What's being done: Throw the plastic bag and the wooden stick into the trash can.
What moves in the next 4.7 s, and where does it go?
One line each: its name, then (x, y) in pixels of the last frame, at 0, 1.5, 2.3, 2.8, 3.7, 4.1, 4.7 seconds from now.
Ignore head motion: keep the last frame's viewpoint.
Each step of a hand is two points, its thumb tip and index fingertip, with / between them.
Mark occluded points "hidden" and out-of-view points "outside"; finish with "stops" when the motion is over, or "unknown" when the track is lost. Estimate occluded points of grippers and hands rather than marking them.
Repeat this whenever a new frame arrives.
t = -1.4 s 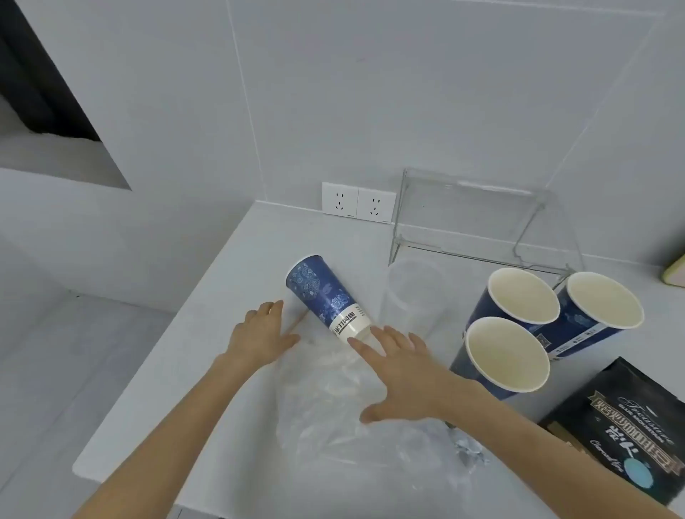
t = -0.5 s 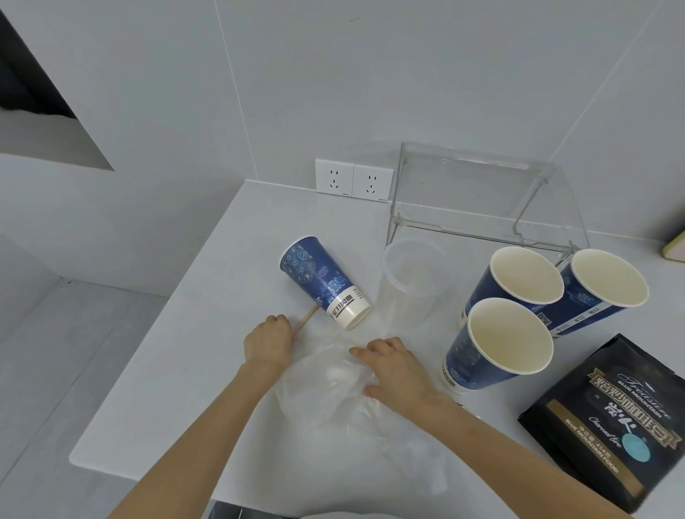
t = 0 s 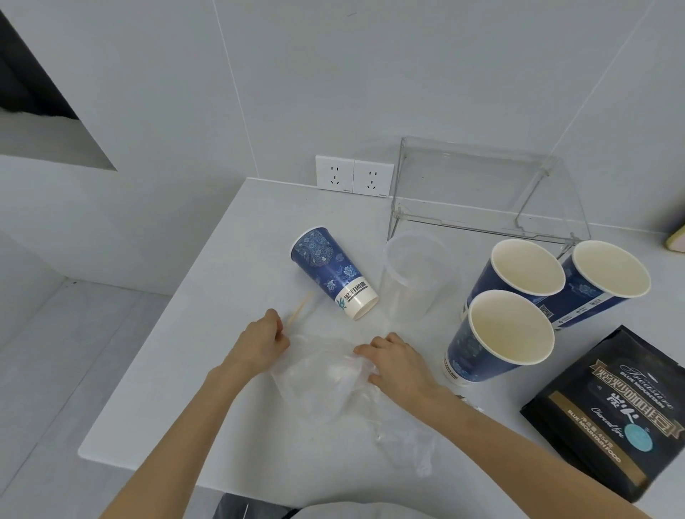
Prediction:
clear plastic bag: (342, 391) (378, 430) (362, 464) outside outside outside outside
thin wooden stick: (298, 311) (342, 371) (298, 435) outside outside outside outside
crumpled silvery wrapper: hidden hidden (447, 416) (349, 431) outside outside (257, 514)
left hand: (279, 334)/(278, 332) (323, 409)/(324, 368) (288, 495)/(273, 445) outside outside outside outside
right hand: (364, 366)/(352, 340) (441, 414)/(436, 376) (460, 424)/(440, 408) (358, 461)/(351, 444) outside outside outside

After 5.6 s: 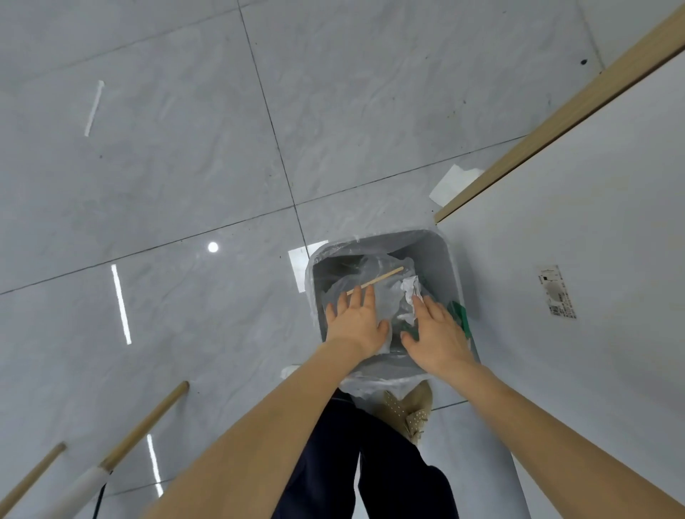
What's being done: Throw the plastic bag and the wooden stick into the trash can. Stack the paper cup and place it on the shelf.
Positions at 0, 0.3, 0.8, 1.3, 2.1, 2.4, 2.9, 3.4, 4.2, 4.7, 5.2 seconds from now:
left hand: (385, 316)/(368, 281) (373, 323)/(360, 274) (376, 353)/(358, 212) unknown
right hand: (400, 327)/(414, 288) (411, 327)/(422, 280) (464, 339)/(483, 236) unknown

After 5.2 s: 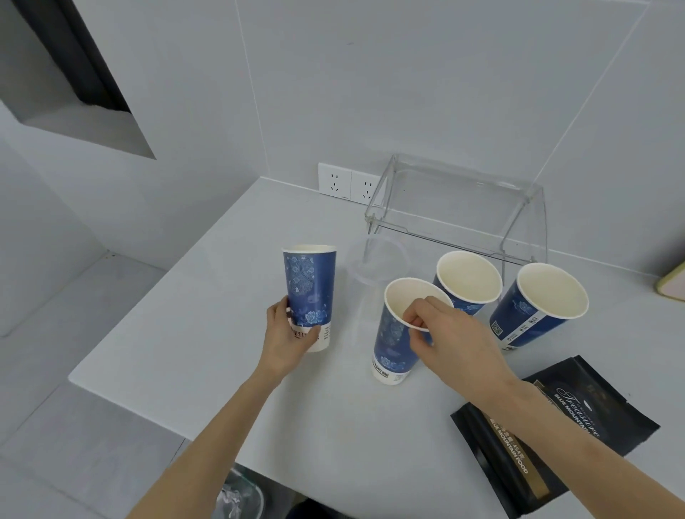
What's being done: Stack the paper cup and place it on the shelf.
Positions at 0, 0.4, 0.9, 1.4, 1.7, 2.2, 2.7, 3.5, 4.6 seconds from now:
blue paper cup: (309, 294) (309, 316) (316, 330) (315, 336) (314, 334) (320, 326) (329, 300) (429, 142) (423, 126)
blue paper cup: (404, 332) (402, 318) (320, 248) (309, 305) (309, 305) (319, 298) (324, 255) (441, 83) (429, 93)
left hand: (318, 328)/(294, 297) (325, 351)/(298, 321) (323, 353)/(288, 307) (317, 333)/(281, 278) (315, 332)/(277, 276) (297, 321)/(293, 286) (296, 267)/(297, 251) (429, 128)/(420, 88) (421, 122)/(416, 82)
right hand: (413, 322)/(411, 320) (424, 301)/(416, 297) (356, 241)/(341, 237) (331, 313)/(321, 315) (332, 319)/(322, 319) (349, 310)/(340, 306) (358, 260)/(346, 252) (475, 99)/(465, 88) (449, 115)/(445, 99)

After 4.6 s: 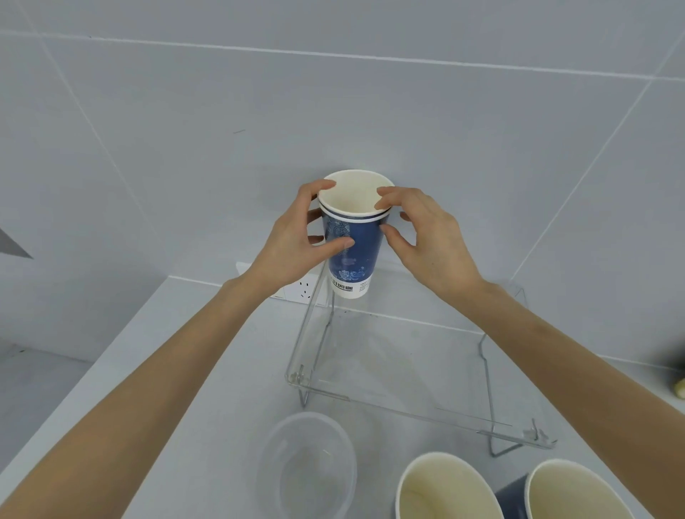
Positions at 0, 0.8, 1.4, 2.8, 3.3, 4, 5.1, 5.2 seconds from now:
blue paper cup: (446, 492) (446, 492) (446, 492) outside outside outside (471, 454) (464, 415)
blue paper cup: (567, 494) (567, 494) (567, 494) outside outside outside (510, 424) (500, 374)
left hand: (351, 237)/(335, 184) (375, 348)/(361, 231) outside/(470, 447) outside/(459, 488) outside/(462, 501) outside (506, 498)/(455, 334) (495, 445)/(448, 299)
right hand: (388, 226)/(379, 205) (457, 325)/(453, 249) (565, 514)/(555, 419) outside outside/(503, 513) outside (523, 508)/(564, 347) (509, 450)/(559, 299)

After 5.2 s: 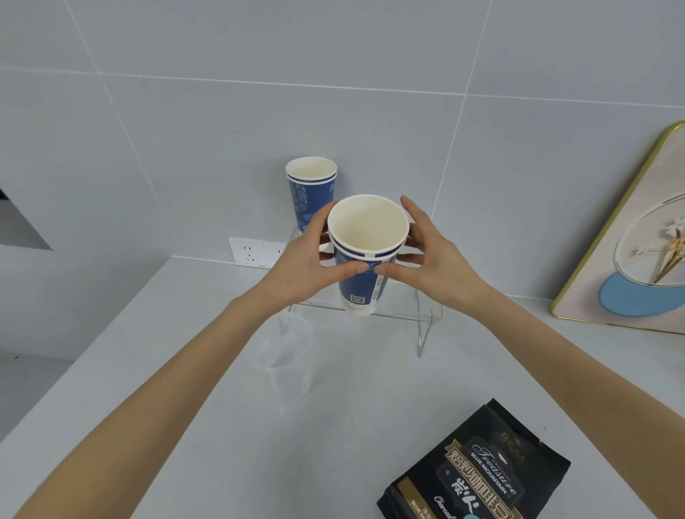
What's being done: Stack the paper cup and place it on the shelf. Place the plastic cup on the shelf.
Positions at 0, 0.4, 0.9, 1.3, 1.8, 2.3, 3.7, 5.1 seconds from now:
blue paper cup: (364, 272) (367, 239) (363, 219) (362, 215) (362, 211) stops
blue paper cup: (368, 231) (370, 199) (365, 185) (364, 180) stops
clear plastic cup: (285, 357) (285, 357) (285, 357) (285, 357) (285, 357) (285, 357) (279, 371) (300, 249)
left hand: (365, 262)/(344, 199) (366, 219)/(348, 180) (360, 206)/(346, 181) (356, 209)/(344, 179) (353, 209)/(342, 181) (344, 228)/(335, 203) (257, 359)/(270, 352) (278, 240)/(280, 237)
right hand: (372, 264)/(395, 196) (372, 225)/(386, 179) (366, 208)/(385, 173) (367, 201)/(389, 170) (364, 201)/(394, 170) (368, 241)/(385, 209) (297, 351)/(291, 347) (324, 237)/(319, 230)

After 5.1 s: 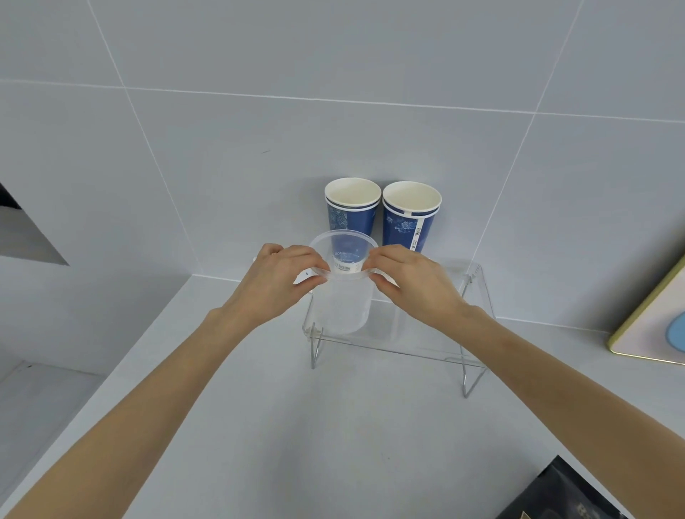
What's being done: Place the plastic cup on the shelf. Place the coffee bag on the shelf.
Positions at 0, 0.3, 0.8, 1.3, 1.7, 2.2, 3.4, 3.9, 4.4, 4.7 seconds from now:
black coffee bag: (560, 495) (560, 495) (560, 495) (560, 495) (560, 495) (560, 495) outside (470, 456) (463, 426) (465, 425)
left hand: (321, 276)/(323, 270) (316, 272)/(320, 265) (317, 283)/(324, 246) (347, 324)/(346, 274) (434, 403)/(423, 343) (517, 501)/(485, 434) outside/(515, 487) (514, 457)/(502, 452) (497, 450)/(482, 431) (494, 437)/(480, 426)
right hand: (374, 273)/(367, 264) (371, 274)/(362, 263) (369, 289)/(356, 248) (416, 344)/(409, 291) (498, 419)/(487, 359) (565, 492)/(555, 431) (609, 509)/(616, 503) (579, 437)/(576, 423) (574, 426)/(574, 419) (575, 429)/(580, 433)

